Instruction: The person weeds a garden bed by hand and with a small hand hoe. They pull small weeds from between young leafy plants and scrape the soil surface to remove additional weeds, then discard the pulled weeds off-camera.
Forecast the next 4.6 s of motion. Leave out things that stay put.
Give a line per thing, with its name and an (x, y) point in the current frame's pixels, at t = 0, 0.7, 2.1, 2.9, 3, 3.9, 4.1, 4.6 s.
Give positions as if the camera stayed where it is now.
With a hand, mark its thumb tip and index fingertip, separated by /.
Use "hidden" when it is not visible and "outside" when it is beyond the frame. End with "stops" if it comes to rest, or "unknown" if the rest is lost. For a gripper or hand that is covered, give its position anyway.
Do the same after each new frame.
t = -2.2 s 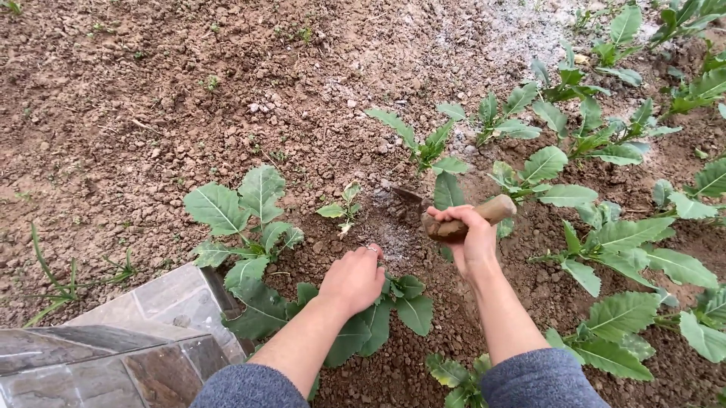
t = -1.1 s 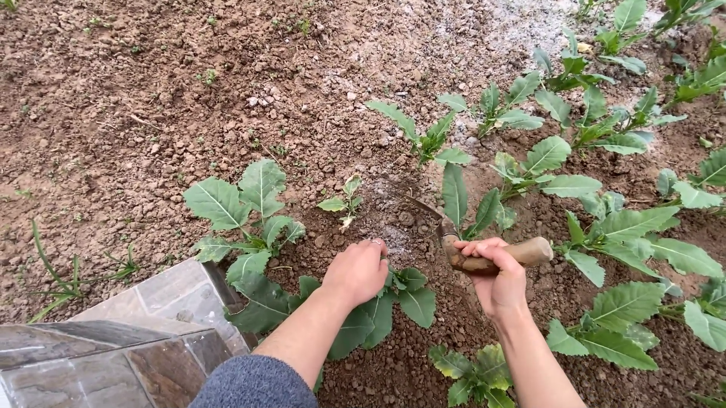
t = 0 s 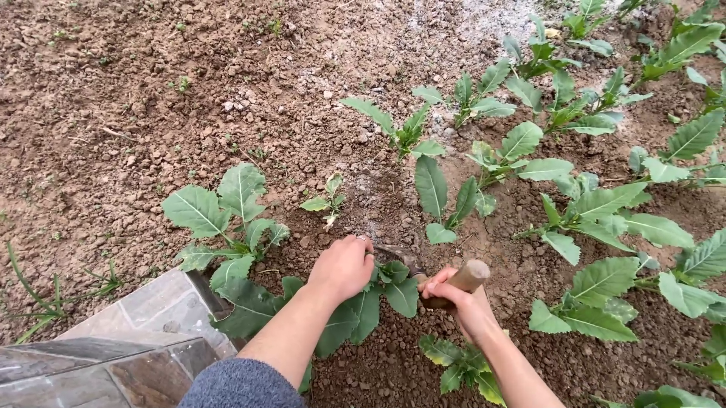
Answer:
small hand hoe with wooden handle: (433, 287) (521, 309) (486, 303) (485, 308) (463, 294) (516, 315) (505, 312) (519, 316)
left hand: (370, 256)/(371, 256) (427, 238)/(420, 239) (393, 247)/(388, 253) (401, 245)/(398, 249) (400, 245)/(396, 248) (418, 254)/(412, 256) stops
right hand: (431, 288)/(433, 290) (524, 293)/(524, 305) (512, 292)/(517, 306) (504, 297)/(504, 313) (492, 289)/(493, 303) (543, 308)/(544, 320) (538, 310)/(539, 323) (553, 312)/(555, 327)

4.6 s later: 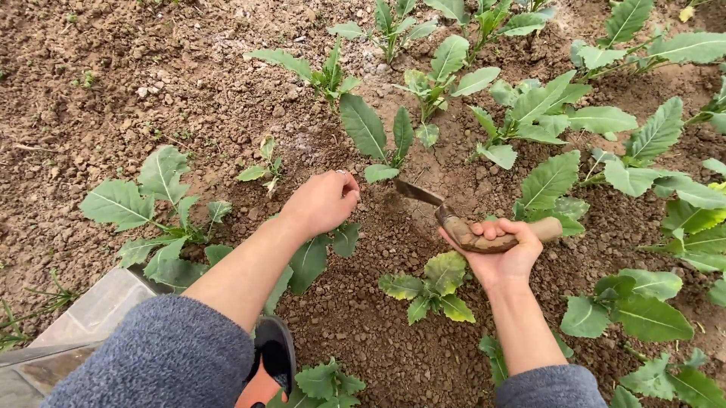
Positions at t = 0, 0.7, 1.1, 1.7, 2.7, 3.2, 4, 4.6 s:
small hand hoe with wooden handle: (470, 235) (447, 241) (451, 238) (464, 225) (417, 261) (414, 282) (438, 240) (405, 268)
left hand: (356, 196)/(357, 199) (359, 202)/(358, 207) (363, 200)/(363, 204) (356, 202)/(357, 204) (349, 192)/(355, 198) (358, 196)/(363, 201) (357, 199)/(360, 203) (337, 192)/(339, 196)
right hand: (498, 222)/(502, 236) (475, 226)/(480, 238) (471, 227)/(473, 240) (480, 226)/(493, 214) (424, 284)/(444, 255) (467, 313)/(457, 308) (438, 269)/(455, 257) (406, 299)/(416, 294)

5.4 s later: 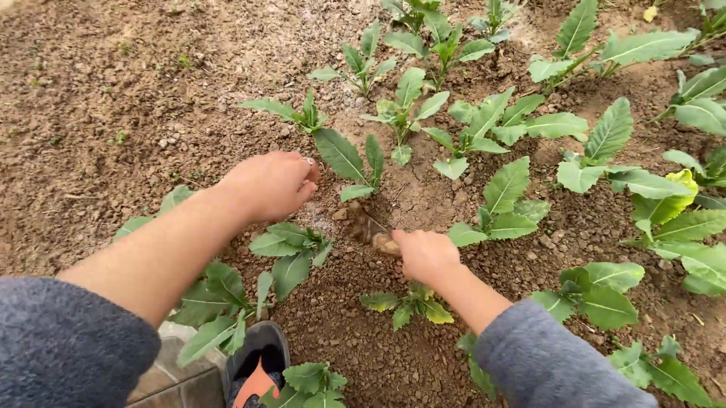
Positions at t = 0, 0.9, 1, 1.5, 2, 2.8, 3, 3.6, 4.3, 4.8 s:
small hand hoe with wooden handle: (387, 244) (384, 216) (393, 227) (403, 235) (396, 217) (362, 215) (387, 230) (402, 227) (406, 245) (345, 205)
left hand: (309, 186)/(303, 190) (289, 220)/(290, 218) (289, 220)/(290, 219) (293, 223)/(290, 224) (289, 220)/(288, 221) (267, 220)/(265, 225) (274, 219)/(272, 222) (286, 221)/(285, 224) (280, 218)/(279, 222) (272, 191)/(272, 196)
right hand: (405, 261)/(401, 250) (390, 257)/(396, 246) (394, 257)/(401, 247) (412, 269)/(417, 260) (392, 243)/(396, 236) (372, 242)/(375, 234) (400, 263)/(404, 248) (406, 256)/(410, 248) (413, 277)/(417, 275) (366, 228)/(366, 223)

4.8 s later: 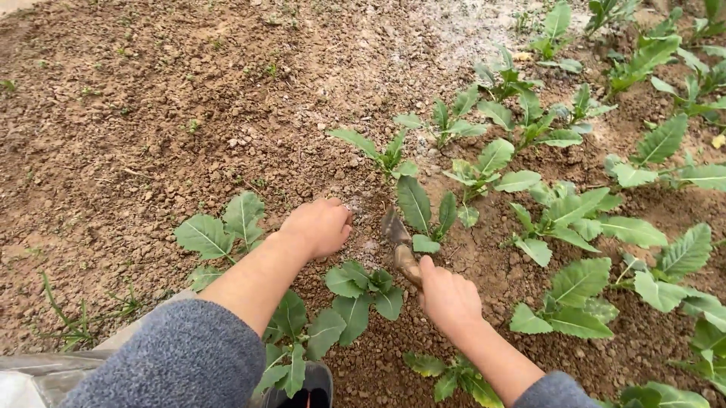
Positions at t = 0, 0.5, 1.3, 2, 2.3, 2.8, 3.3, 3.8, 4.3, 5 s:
small hand hoe with wooden handle: (406, 257) (418, 252) (416, 239) (402, 242) (389, 246) (412, 279) (431, 289) (502, 308) (506, 282) (502, 287)
left hand: (347, 229)/(341, 232) (330, 225)/(327, 228) (347, 223)/(341, 225) (342, 226)/(337, 230) (339, 227)/(334, 231) (339, 227)/(331, 230) (340, 232)/(333, 233) (393, 239)/(384, 238) (419, 272)/(410, 265) (413, 278)/(407, 275)
right hand: (426, 288)/(427, 282) (421, 282)/(431, 270) (413, 275)/(424, 262) (405, 277)/(410, 271) (393, 279)/(397, 273) (421, 317)/(424, 306) (439, 331)/(444, 324) (507, 322)/(508, 303) (531, 257)/(520, 262) (500, 266)/(497, 279)

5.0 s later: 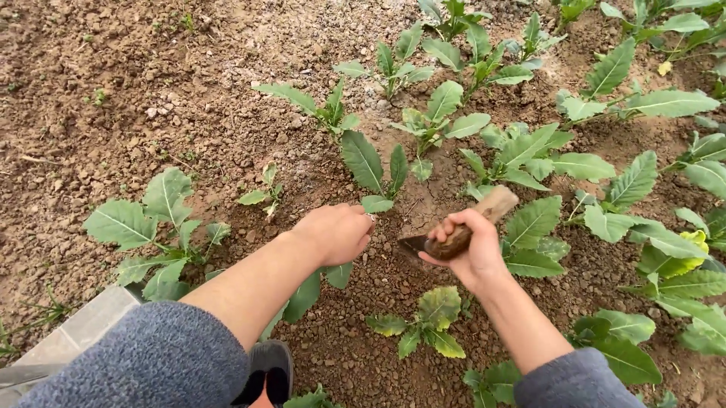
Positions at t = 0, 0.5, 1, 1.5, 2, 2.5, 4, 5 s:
small hand hoe with wooden handle: (457, 236) (475, 230) (460, 253) (465, 247) (466, 239) (467, 237) (608, 255) (554, 326)
left hand: (365, 238)/(361, 236) (352, 237)/(346, 238) (350, 238)/(344, 236) (346, 239)/(340, 240) (347, 235)/(338, 234) (348, 236)/(339, 234) (437, 224)/(417, 216) (460, 285)/(459, 287)
right hand: (454, 214)/(452, 228) (469, 224)/(469, 237) (458, 244)/(460, 253) (476, 238)/(478, 246) (465, 230)/(467, 239) (464, 236)/(465, 245) (604, 224)/(598, 238) (516, 314)/(518, 339)

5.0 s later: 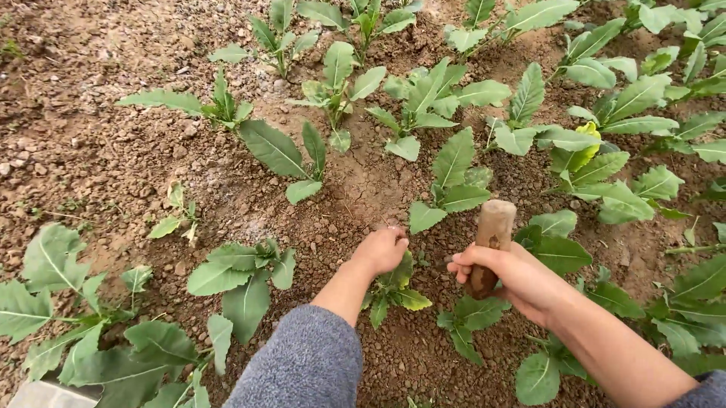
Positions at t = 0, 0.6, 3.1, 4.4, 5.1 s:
small hand hoe with wooden handle: (488, 254) (398, 182) (425, 190) (427, 212) (428, 219)
left hand: (407, 245)/(407, 247) (406, 294)/(402, 312) unknown
right hand: (454, 256)/(462, 277) (378, 184)/(387, 193) (402, 192)/(427, 189) (406, 216)/(401, 227) (404, 226)/(408, 232)

